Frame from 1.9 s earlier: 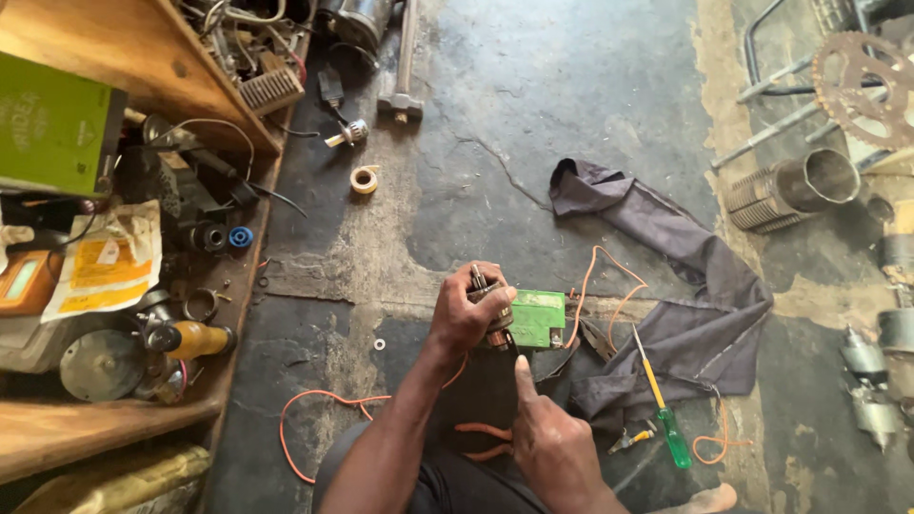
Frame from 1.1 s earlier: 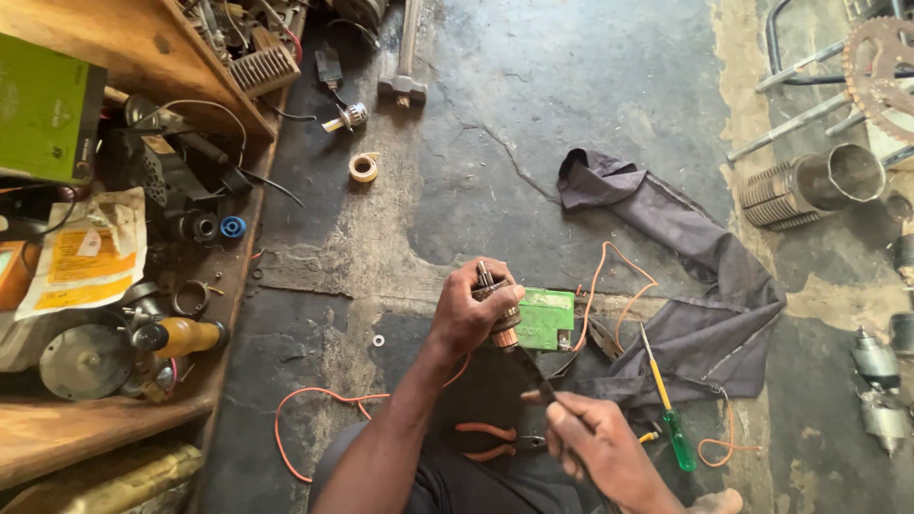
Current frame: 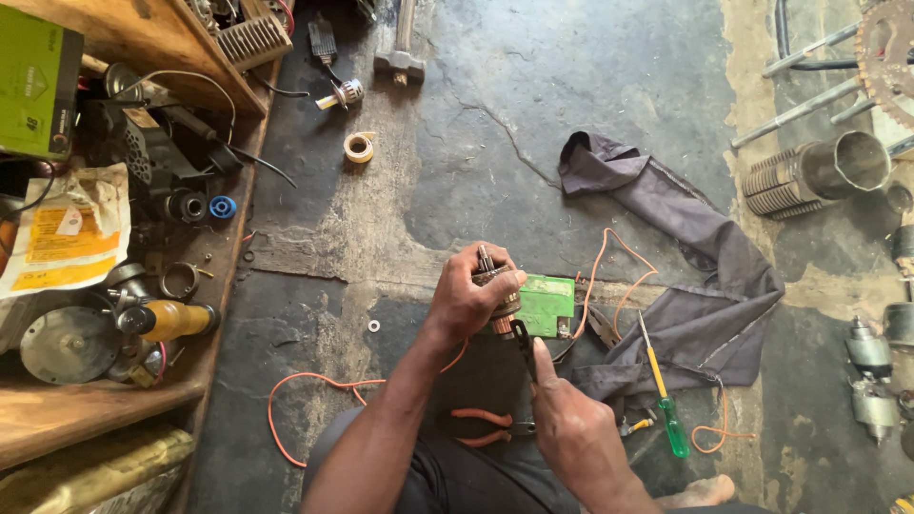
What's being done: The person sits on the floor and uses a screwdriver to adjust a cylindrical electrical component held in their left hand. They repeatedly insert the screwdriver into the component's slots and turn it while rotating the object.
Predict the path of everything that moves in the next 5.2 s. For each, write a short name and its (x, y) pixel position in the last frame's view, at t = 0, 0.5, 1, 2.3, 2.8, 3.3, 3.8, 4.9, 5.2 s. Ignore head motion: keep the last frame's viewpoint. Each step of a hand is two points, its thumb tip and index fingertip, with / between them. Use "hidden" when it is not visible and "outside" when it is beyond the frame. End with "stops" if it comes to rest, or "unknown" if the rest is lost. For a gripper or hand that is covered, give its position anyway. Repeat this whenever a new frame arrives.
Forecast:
flat dark metal blade tool: (533, 371) (526, 365) (529, 366) (524, 379) (629, 352) (569, 369) (548, 372) (527, 368) (528, 363)
right hand: (534, 396)/(540, 344) (532, 396)/(534, 344) (533, 399)/(537, 342) (530, 404)/(532, 352) (623, 371)/(636, 322) (569, 400)/(574, 334) (547, 400)/(548, 340) (535, 398)/(533, 342) (534, 399)/(531, 342)

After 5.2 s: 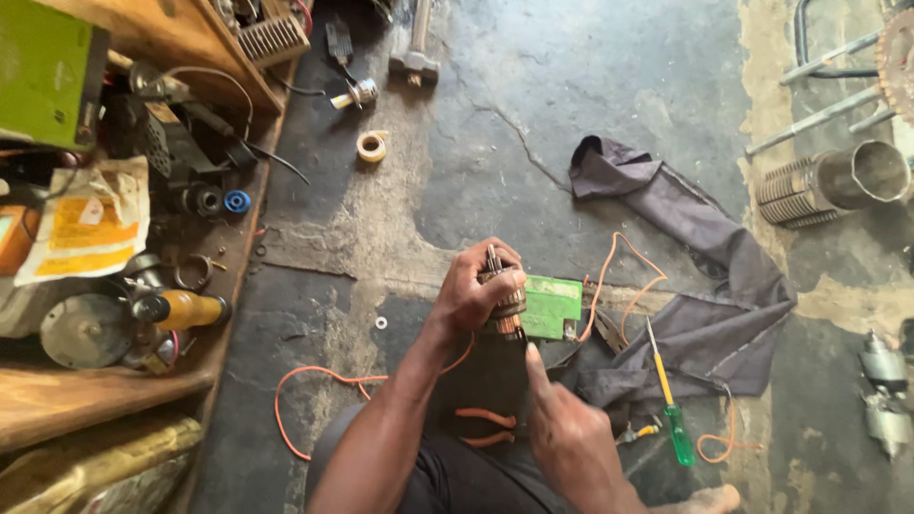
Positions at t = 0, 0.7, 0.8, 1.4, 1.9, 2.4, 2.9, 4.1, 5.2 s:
flat dark metal blade tool: (528, 368) (524, 370) (526, 372) (528, 372) (520, 372) (565, 376) (539, 379) (525, 362) (526, 367)
right hand: (533, 405)/(531, 347) (530, 407)/(532, 352) (530, 408)/(532, 350) (532, 398)/(530, 341) (530, 402)/(527, 345) (560, 396)/(568, 340) (540, 404)/(541, 351) (497, 413)/(539, 348) (514, 411)/(540, 348)

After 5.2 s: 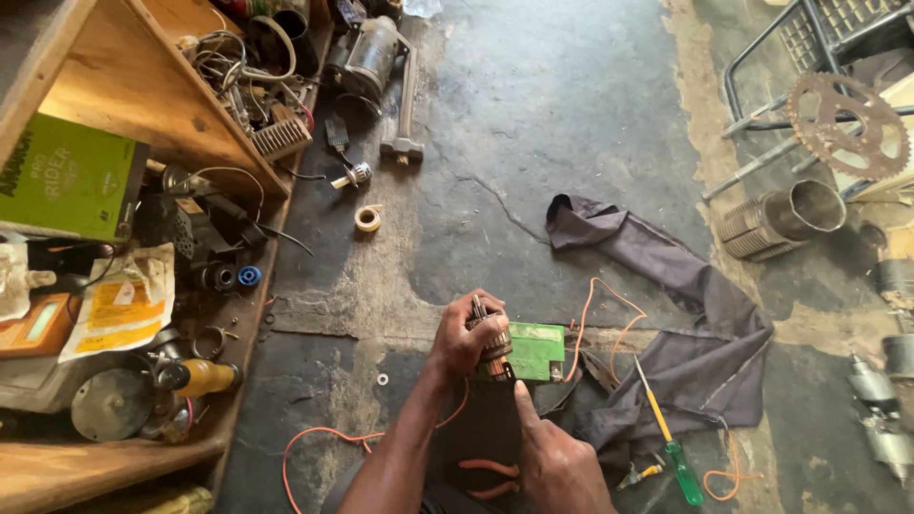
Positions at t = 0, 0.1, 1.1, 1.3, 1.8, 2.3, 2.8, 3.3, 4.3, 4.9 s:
flat dark metal blade tool: (517, 403) (516, 400) (516, 401) (516, 408) (563, 393) (552, 409) (523, 411) (533, 404) stops
right hand: (511, 448)/(526, 382) (517, 445)/(528, 380) (526, 435)/(517, 377) (525, 434)/(514, 382) (557, 419)/(562, 359) (549, 415)/(529, 409) (522, 428)/(509, 420) (537, 438)/(540, 383) (537, 439)/(532, 380) (536, 436)/(530, 383)

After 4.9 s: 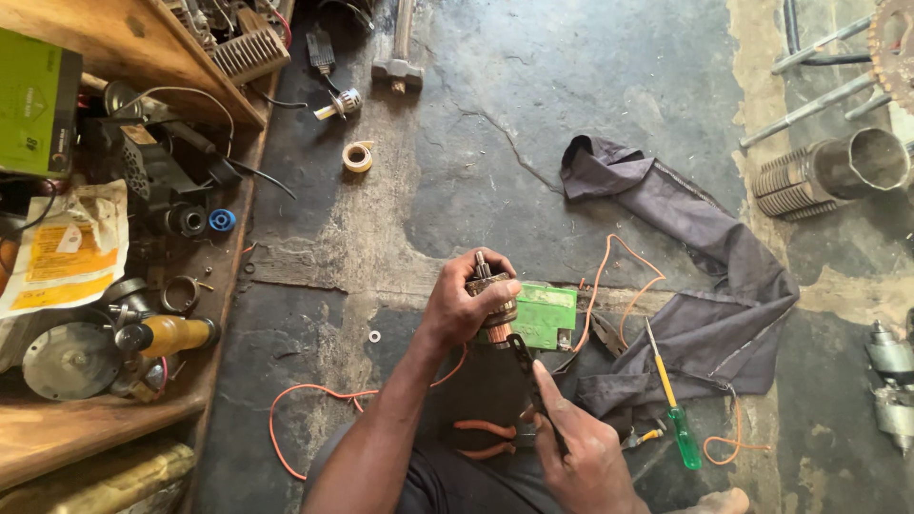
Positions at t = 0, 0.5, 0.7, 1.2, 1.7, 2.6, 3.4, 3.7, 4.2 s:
flat dark metal blade tool: (537, 388) (521, 374) (522, 373) (521, 373) (519, 371) (519, 365) (521, 378) stops
right hand: (542, 420)/(541, 366) (526, 416)/(528, 361) (525, 414)/(528, 361) (524, 414)/(527, 358) (522, 410)/(525, 355) (524, 410)/(526, 356) (524, 416)/(525, 364) stops

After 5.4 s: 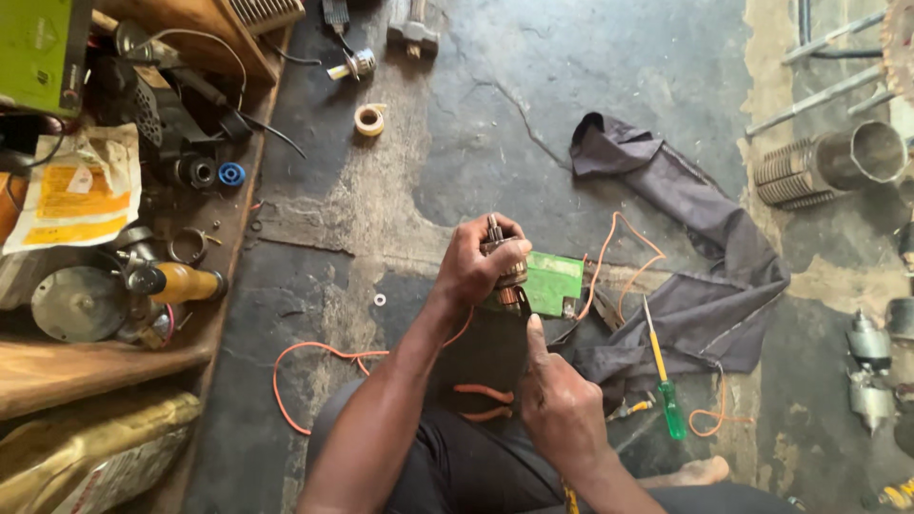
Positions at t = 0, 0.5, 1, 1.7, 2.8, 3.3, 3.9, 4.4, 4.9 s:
flat dark metal blade tool: (530, 338) (528, 336) (531, 342) (529, 332) (552, 344) (555, 340) (543, 347) stops
right hand: (534, 383)/(538, 327) (532, 377)/(538, 323) (535, 372)/(535, 319) (533, 376)/(538, 322) (556, 379)/(558, 327) (556, 374)/(561, 323) (546, 387)/(548, 331) (540, 379)/(547, 327) (542, 379)/(542, 324)

